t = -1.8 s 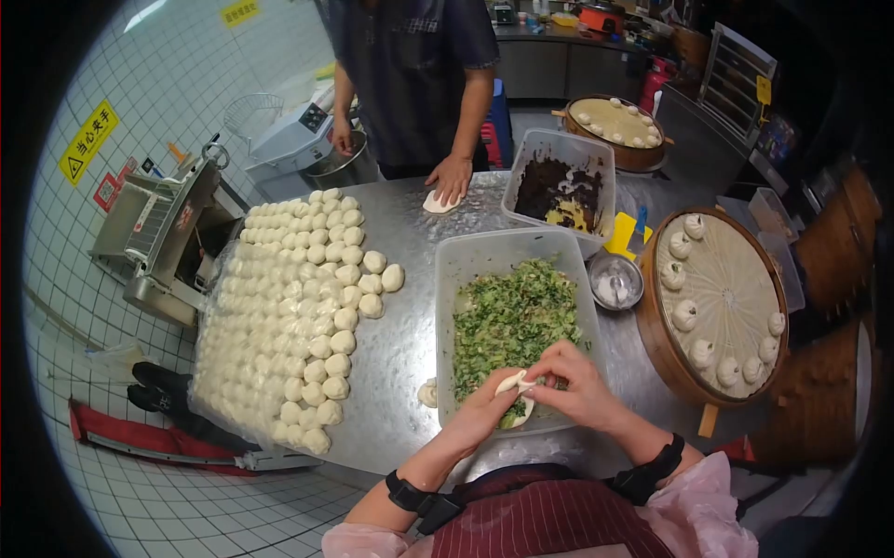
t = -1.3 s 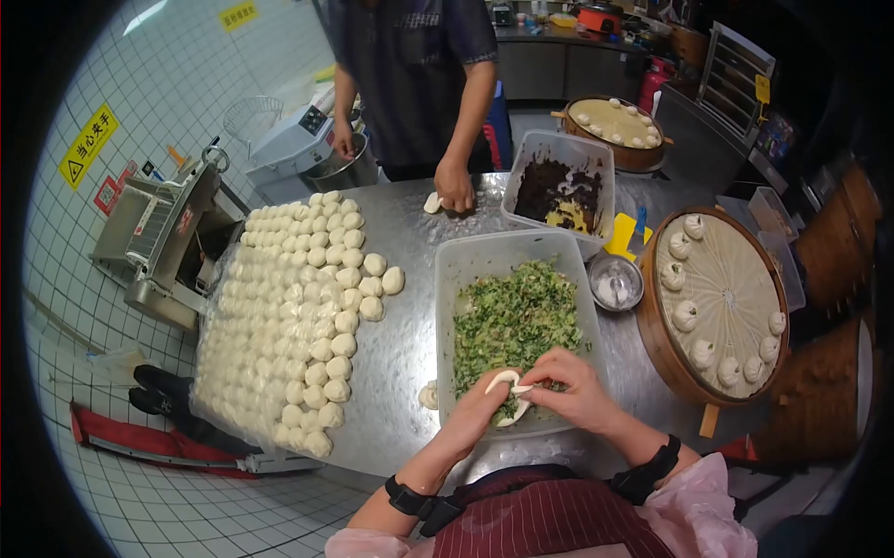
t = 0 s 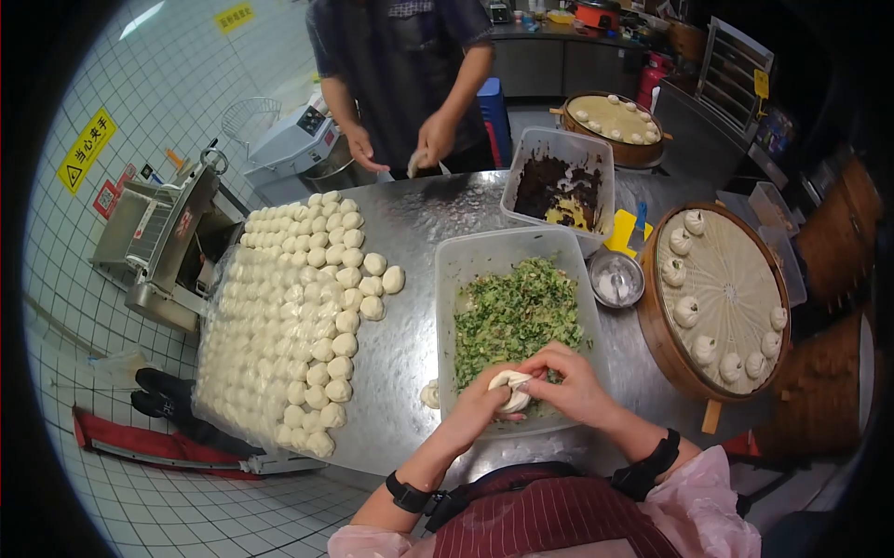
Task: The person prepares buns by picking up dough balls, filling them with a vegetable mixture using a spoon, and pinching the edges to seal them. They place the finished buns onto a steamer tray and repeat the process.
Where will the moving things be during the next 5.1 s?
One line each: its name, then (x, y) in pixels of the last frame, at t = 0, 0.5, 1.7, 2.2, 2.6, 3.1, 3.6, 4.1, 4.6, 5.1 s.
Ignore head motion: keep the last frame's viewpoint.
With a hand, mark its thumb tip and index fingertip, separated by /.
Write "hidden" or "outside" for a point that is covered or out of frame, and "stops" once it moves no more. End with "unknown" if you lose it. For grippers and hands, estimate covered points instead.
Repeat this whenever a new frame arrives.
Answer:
pleated vegetable bun: (511, 391) (511, 393) (506, 388) (505, 398) (505, 397) (507, 410) (505, 402) (511, 410) (508, 415) (483, 402)
left hand: (507, 390)/(518, 367) (505, 390)/(517, 367) (485, 350)/(520, 357) (475, 338)/(520, 365) (485, 345)/(519, 379) (492, 345)/(526, 390) (494, 348)/(524, 386) (502, 351)/(538, 386) (508, 357)/(536, 388) (456, 353)/(504, 366)
right hand: (526, 384)/(524, 372) (525, 386)/(523, 373) (529, 385)/(524, 371) (529, 397)/(521, 385) (522, 394)/(516, 382) (522, 407)/(514, 394) (521, 401)/(515, 394) (528, 414)/(518, 403) (520, 412)/(516, 401) (517, 386)/(507, 369)

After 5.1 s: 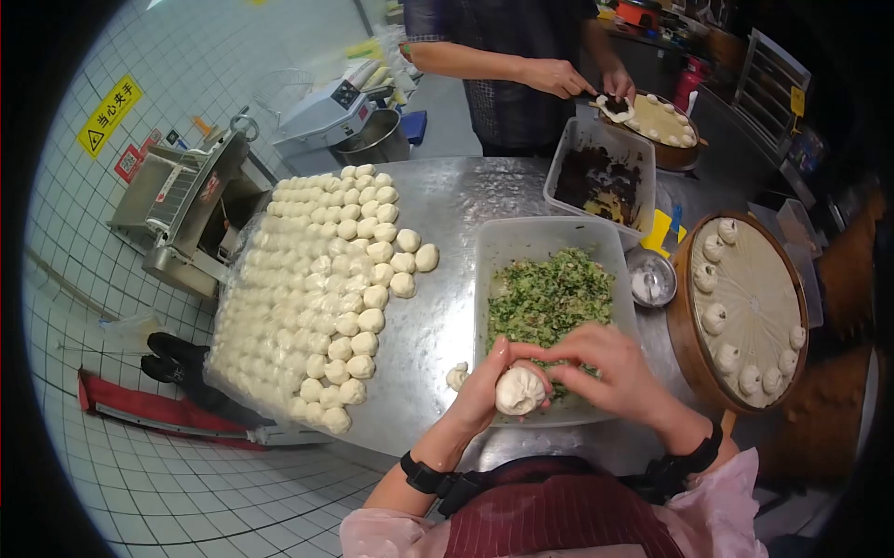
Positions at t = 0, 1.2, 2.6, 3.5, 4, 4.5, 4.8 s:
pleated vegetable bun: (520, 389) (454, 362) (443, 361) (509, 372) (592, 378) (761, 325) (805, 302)
left hand: (498, 337)/(544, 354) (442, 313)/(483, 343) (426, 324)/(456, 344) (498, 325)/(531, 349) (585, 334)/(615, 360) (690, 313)/(684, 337) (660, 315)/(662, 336)
right hand: (561, 375)/(553, 357) (463, 373)/(453, 360) (515, 327)/(518, 326) (523, 373)/(529, 363) (645, 369)/(633, 341) (752, 336)/(761, 309) (797, 305)/(806, 293)

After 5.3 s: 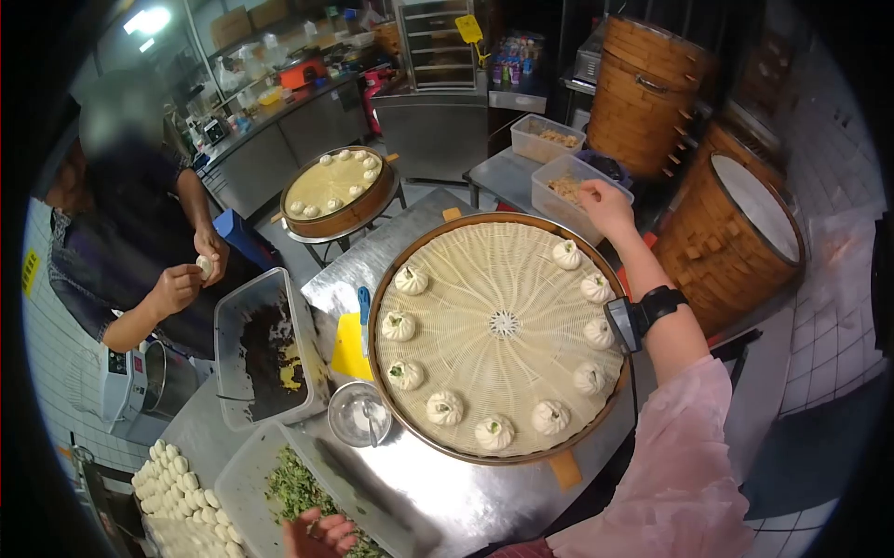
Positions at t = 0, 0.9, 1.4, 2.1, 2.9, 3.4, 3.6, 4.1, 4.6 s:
dough ball made into a bun: (235, 533) (232, 539) (250, 523) outside outside outside outside outside outside
metal spoon: hidden hidden hidden (398, 535) (398, 535) (398, 535) (398, 535) (398, 535) (351, 528)
left hand: (285, 520)/(317, 513) outside outside outside outside outside outside outside outside
right hand: (580, 199)/(582, 192) outside/(224, 553) (236, 541)/(242, 536) outside outside outside outside outside outside/(368, 557)

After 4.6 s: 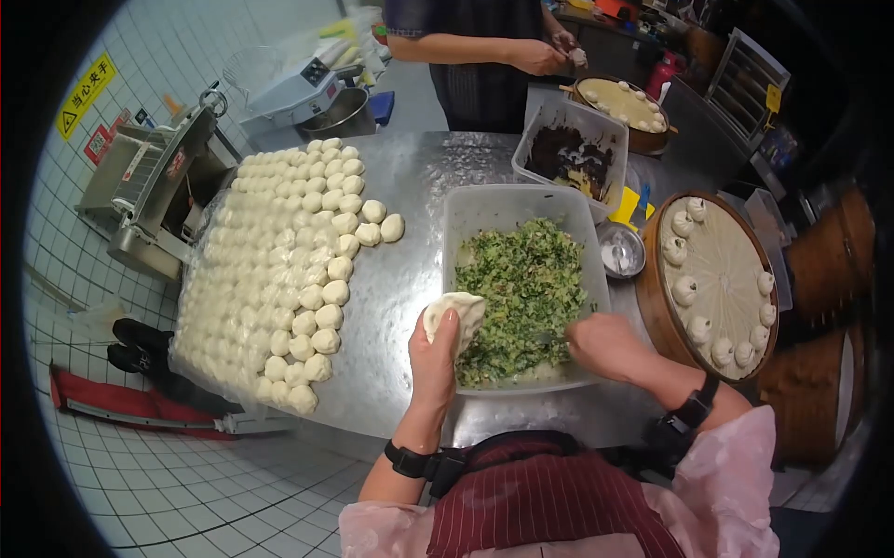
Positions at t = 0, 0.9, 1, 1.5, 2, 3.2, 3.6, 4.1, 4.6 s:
dough ball made into a bun: (455, 318) (485, 309) (483, 311) (491, 326) (487, 324) (525, 352) (525, 353) (529, 368) (525, 341)
metal spoon: (591, 311) (537, 332) (545, 326) (560, 297) (552, 312) hidden hidden hidden hidden
left hand: (452, 312)/(458, 300) (512, 318)/(490, 291) (501, 315)/(479, 289) (507, 325)/(492, 298) (504, 327)/(486, 299) (535, 342)/(533, 319) (525, 337)/(533, 328) (538, 355)/(543, 340) (523, 331)/(529, 315)
right hand: (580, 346)/(586, 345) (570, 351)/(564, 339) (586, 351)/(579, 339) (593, 333)/(591, 315) (592, 341)/(590, 326) (551, 328)/(546, 321) (551, 330)/(547, 325) (546, 351)/(538, 338) (547, 325)/(546, 314)

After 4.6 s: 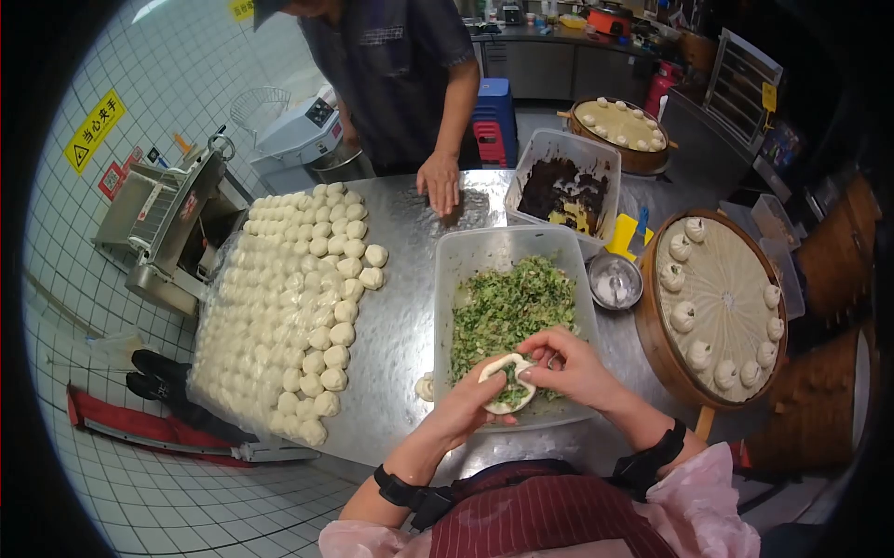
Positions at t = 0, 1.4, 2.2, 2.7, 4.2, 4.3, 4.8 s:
left hand: (503, 374)/(514, 357) (508, 388)/(520, 363) (500, 376)/(509, 352) (488, 345)/(506, 338) (486, 334)/(510, 368) stops
right hand: (526, 369)/(527, 357) (524, 374)/(524, 360) (524, 366)/(524, 359) (520, 371)/(516, 354) (515, 385)/(511, 374) stops

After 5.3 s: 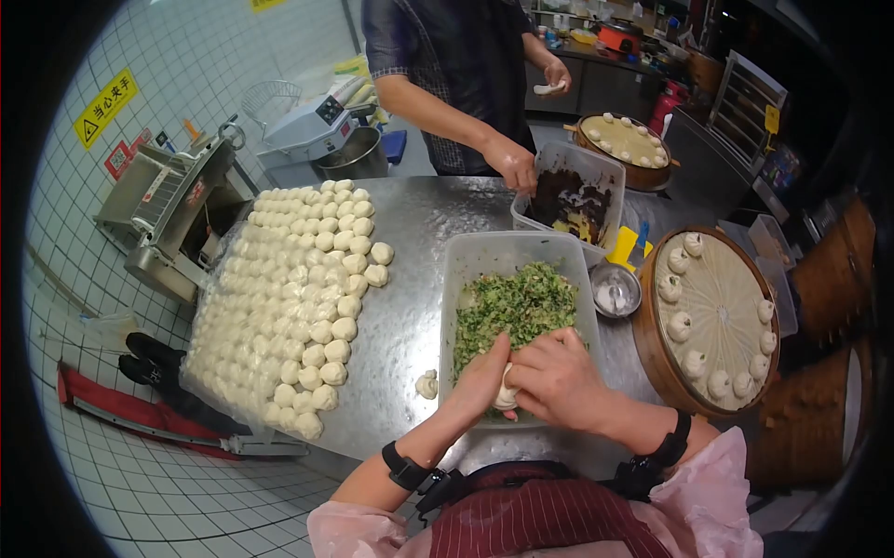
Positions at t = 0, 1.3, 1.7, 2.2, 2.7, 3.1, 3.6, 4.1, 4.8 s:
dough ball made into a bun: (507, 389) (416, 373) (419, 378) (430, 360) (476, 373) (505, 390) (661, 343) (759, 276) hidden
left hand: (502, 334)/(527, 372) (399, 339)/(432, 351) (405, 344)/(436, 360) (417, 325)/(447, 342) (474, 334)/(500, 352) (504, 349)/(536, 372) (605, 314)/(619, 335) (540, 287)/(554, 302) (349, 411)/(360, 412)
right hand: (520, 391)/(513, 380) (516, 349)/(519, 342) (496, 334)/(498, 332) (495, 315)/(497, 316) (488, 370)/(485, 356) (531, 378)/(512, 358) (656, 362)/(652, 327) (752, 277)/(760, 272) (722, 220)/(716, 217)

